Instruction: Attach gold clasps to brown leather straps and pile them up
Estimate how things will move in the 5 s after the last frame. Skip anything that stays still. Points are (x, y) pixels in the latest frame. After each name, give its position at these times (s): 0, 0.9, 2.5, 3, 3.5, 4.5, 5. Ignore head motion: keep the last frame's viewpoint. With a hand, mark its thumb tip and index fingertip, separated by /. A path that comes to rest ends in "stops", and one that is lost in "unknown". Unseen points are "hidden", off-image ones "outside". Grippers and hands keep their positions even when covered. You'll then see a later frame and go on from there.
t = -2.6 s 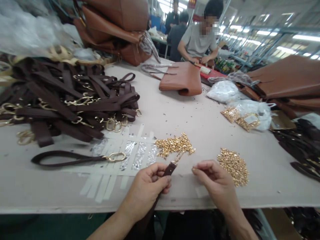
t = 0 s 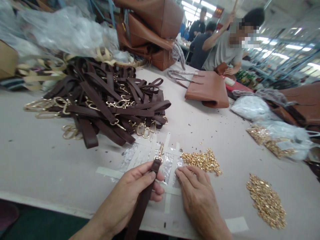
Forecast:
brown leather strap with gold clasp: (146, 190) (151, 191) (199, 195) (193, 188) (188, 182) (196, 185) (203, 195)
right hand: (186, 181)/(178, 172) (187, 194)/(185, 179) (240, 221)/(243, 220) (260, 174)/(253, 168) (255, 171)/(250, 168) (223, 205)/(228, 208) (236, 219)/(236, 217)

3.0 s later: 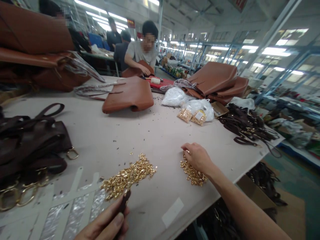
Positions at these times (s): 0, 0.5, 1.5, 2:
brown leather strap with gold clasp: (133, 217) (123, 209) (113, 234) outside
right hand: (186, 152)/(182, 150) (185, 151)/(182, 151) (129, 231)/(125, 236) (140, 237)/(142, 233)

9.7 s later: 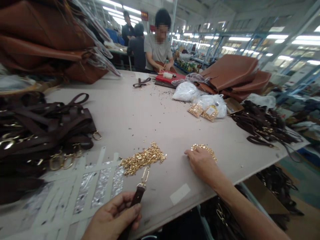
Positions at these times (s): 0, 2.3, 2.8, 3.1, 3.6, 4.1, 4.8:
brown leather strap with gold clasp: hidden hidden hidden hidden outside outside (119, 225)

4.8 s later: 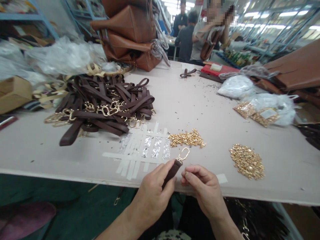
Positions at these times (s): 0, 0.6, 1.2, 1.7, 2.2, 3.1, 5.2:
brown leather strap with gold clasp: (173, 171) (173, 187) (182, 179) hidden hidden (182, 164) hidden
left hand: (173, 177)/(178, 162) (181, 178)/(187, 179) (185, 183)/(192, 178) unknown
right hand: (186, 175)/(185, 173) (186, 181)/(185, 181) (186, 183)/(187, 184) (215, 164)/(215, 160) (234, 149)/(228, 145) (189, 169)/(187, 167) (204, 171)/(201, 167)

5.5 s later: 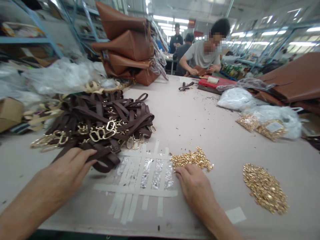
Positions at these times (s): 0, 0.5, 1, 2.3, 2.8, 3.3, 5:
brown leather strap with gold clasp: (106, 160) (108, 166) (142, 205) (195, 229) (208, 225) (200, 208) (187, 219)

